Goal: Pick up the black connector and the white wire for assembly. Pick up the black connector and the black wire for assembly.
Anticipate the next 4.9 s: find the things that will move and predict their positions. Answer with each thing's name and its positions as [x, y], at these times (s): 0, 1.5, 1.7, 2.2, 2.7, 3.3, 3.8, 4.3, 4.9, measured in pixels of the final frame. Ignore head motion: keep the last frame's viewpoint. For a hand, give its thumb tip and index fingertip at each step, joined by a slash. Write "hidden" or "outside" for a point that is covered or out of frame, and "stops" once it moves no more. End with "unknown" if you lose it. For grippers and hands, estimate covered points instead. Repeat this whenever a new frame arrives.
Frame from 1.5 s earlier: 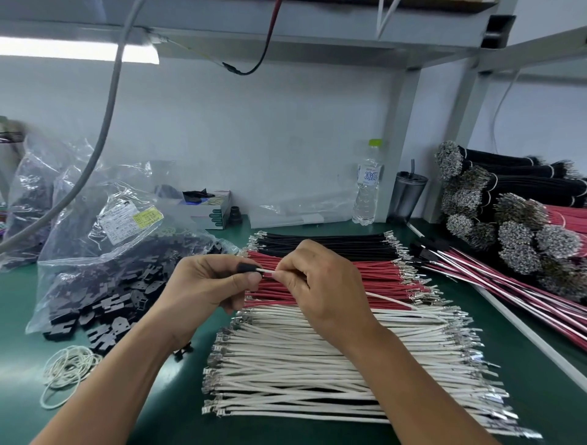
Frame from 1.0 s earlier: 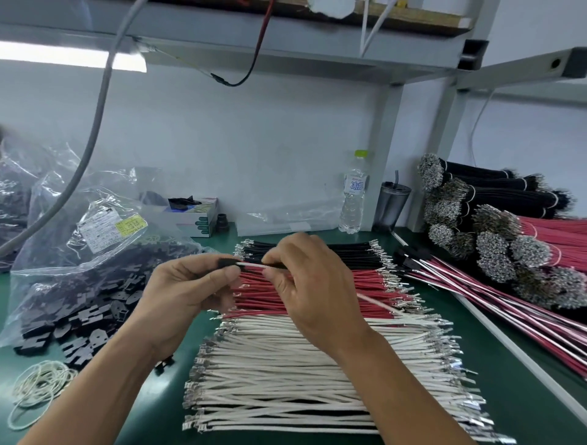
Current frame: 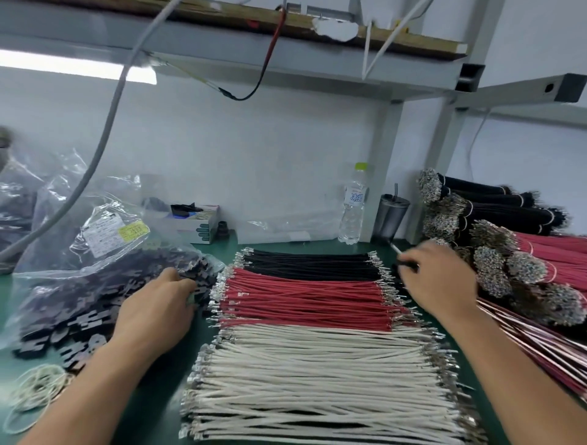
black connector: hidden [211, 269] [235, 285] [238, 288] [239, 300] [252, 290] [229, 272] [242, 283] [244, 287]
black wire: hidden [333, 253] [332, 288] [341, 304] [355, 311] [361, 306] [329, 288] [336, 274] [345, 257]
red wire: hidden hidden hidden hidden hidden hidden [321, 295] [344, 307] [348, 312]
left hand: [197, 292]/[199, 284] [210, 262]/[214, 251] [240, 295]/[245, 273] [246, 301]/[246, 285] [252, 312]/[252, 294] [257, 296]/[257, 284] [227, 272]/[228, 268] [239, 282]/[245, 279] [241, 284]/[250, 285]
right hand: [400, 265]/[397, 258] [275, 237]/[275, 237] [276, 285]/[268, 276] [277, 290]/[272, 290] [270, 295]/[267, 298] [273, 282]/[277, 284] [253, 283]/[253, 283] [268, 287]/[265, 289] [269, 288]/[265, 291]

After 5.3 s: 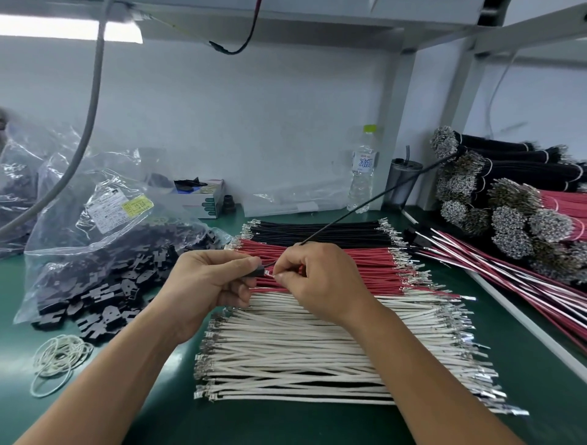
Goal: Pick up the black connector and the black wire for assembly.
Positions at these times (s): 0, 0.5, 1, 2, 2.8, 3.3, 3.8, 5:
black connector: [256, 272] [250, 268] [253, 259] [258, 259] [251, 261] [249, 260] [246, 254] [252, 264]
black wire: [360, 206] [318, 213] [333, 225] [367, 253] [344, 258] [340, 256] hidden [365, 260]
red wire: [369, 285] [361, 280] [365, 274] [370, 279] [344, 275] [340, 270] hidden hidden
white wire: hidden hidden hidden hidden hidden [344, 323] [358, 268] [368, 289]
left hand: [259, 264]/[260, 267] [252, 261]/[255, 266] [263, 267]/[269, 252] [266, 271]/[270, 258] [261, 272]/[262, 260] [260, 269]/[261, 259] [255, 266]/[256, 256] [263, 277]/[267, 265]
right hand: [277, 272]/[273, 277] [270, 267]/[265, 268] [279, 252]/[277, 257] [279, 261]/[275, 261] [241, 335]/[244, 332] [242, 308]/[250, 308] [287, 253]/[283, 258] [279, 262]/[277, 265]

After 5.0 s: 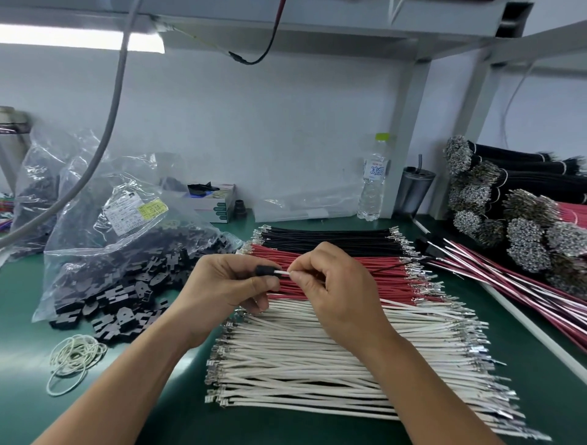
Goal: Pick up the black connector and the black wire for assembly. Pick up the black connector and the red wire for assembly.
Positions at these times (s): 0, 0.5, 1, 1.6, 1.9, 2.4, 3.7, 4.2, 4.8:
black connector: [265, 271] [265, 267] [361, 59] hidden hidden hidden hidden hidden hidden
black wire: [378, 270] [377, 269] [415, 113] hidden hidden hidden hidden hidden hidden
white wire: [382, 299] [379, 296] [419, 109] hidden hidden hidden hidden hidden hidden
black connector: hidden hidden hidden hidden [213, 281] hidden [250, 264] [259, 268] [263, 271]
black wire: hidden hidden hidden hidden hidden [328, 230] [356, 268] [374, 273] [380, 277]
left hand: [275, 284]/[279, 272] [276, 279]/[281, 270] [222, 235]/[223, 224] [218, 276]/[232, 260] [226, 280]/[224, 275] [202, 252]/[216, 252] [263, 273]/[264, 260] [266, 277]/[269, 261] [272, 281]/[272, 268]
right hand: [291, 269]/[289, 272] [288, 263]/[291, 268] [419, 116]/[412, 122] [479, 254]/[482, 257] [305, 236]/[295, 232] [299, 220]/[296, 227] [288, 260]/[284, 255] [294, 261]/[291, 260] [297, 263]/[298, 268]

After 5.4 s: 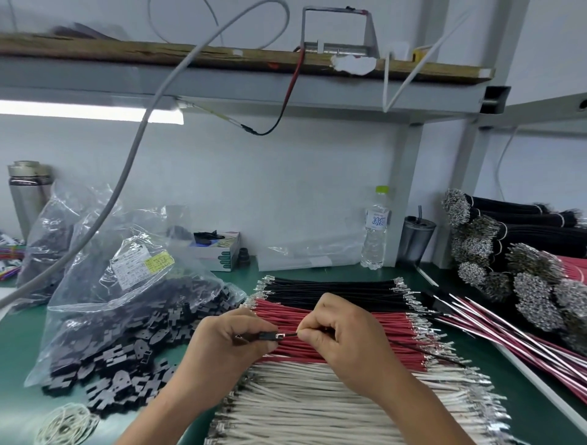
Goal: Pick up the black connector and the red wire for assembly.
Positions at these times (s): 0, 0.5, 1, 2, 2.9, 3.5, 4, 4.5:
black connector: [266, 337] [269, 335] [269, 329] [250, 305] [258, 308] [261, 327] [260, 322] [264, 324]
black wire: [387, 342] [383, 348] [381, 343] [366, 315] [372, 291] [377, 274] hidden hidden
red wire: hidden hidden hidden [342, 333] [375, 330] [390, 343] [379, 342] [392, 343]
left hand: [277, 346]/[280, 334] [278, 345]/[283, 330] [277, 340]/[283, 326] [253, 315]/[255, 298] [251, 311]/[263, 307] [259, 323]/[272, 326] [266, 336]/[269, 319] [272, 337]/[272, 328]
right hand: [296, 329]/[298, 333] [290, 326]/[291, 332] [285, 322]/[287, 330] [282, 324]/[280, 325] [303, 311]/[292, 303] [299, 315]/[291, 310] [291, 324]/[288, 322] [293, 325]/[296, 319]

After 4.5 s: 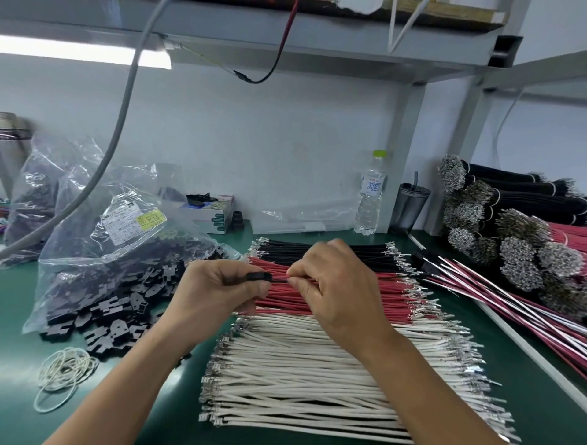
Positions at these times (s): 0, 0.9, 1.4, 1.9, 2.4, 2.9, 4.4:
black connector: [259, 276] [245, 271] [249, 270] [249, 270] [255, 279] [256, 278] [262, 281]
red wire: [382, 294] [356, 283] hidden hidden hidden hidden hidden
white wire: hidden [351, 316] [380, 304] [381, 303] [375, 312] [385, 313] [388, 315]
left hand: [266, 289]/[266, 281] [254, 281]/[256, 272] [255, 283]/[257, 271] [256, 283]/[258, 271] [262, 295]/[266, 277] [265, 294]/[267, 279] [266, 296]/[270, 281]
right hand: [287, 277]/[289, 272] [286, 296]/[279, 302] [298, 277]/[300, 283] [299, 272]/[298, 280] [293, 282]/[295, 294] [283, 287]/[295, 292] [288, 288]/[299, 287]

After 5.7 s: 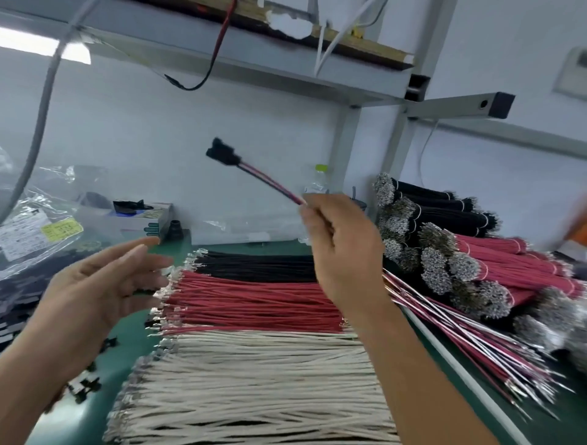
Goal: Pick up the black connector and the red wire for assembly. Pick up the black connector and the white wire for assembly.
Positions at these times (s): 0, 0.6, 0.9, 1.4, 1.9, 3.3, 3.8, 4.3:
black connector: hidden hidden hidden hidden hidden [151, 270] [188, 292] [188, 296]
black wire: hidden hidden hidden [267, 264] [272, 252] [299, 281] [309, 294] [313, 298]
left hand: [137, 255]/[152, 242] [115, 287]/[136, 280] [128, 300]/[145, 291] [121, 301]/[129, 301] [122, 298]/[121, 303] [154, 278]/[157, 250] [182, 298]/[190, 285] [188, 310]/[188, 291]
right hand: [306, 205]/[298, 204] [396, 279]/[390, 270] [241, 265]/[230, 261] [231, 259]/[227, 259] [233, 240]/[237, 246] [241, 267]/[242, 266] [239, 284]/[228, 274] [227, 293]/[227, 290]

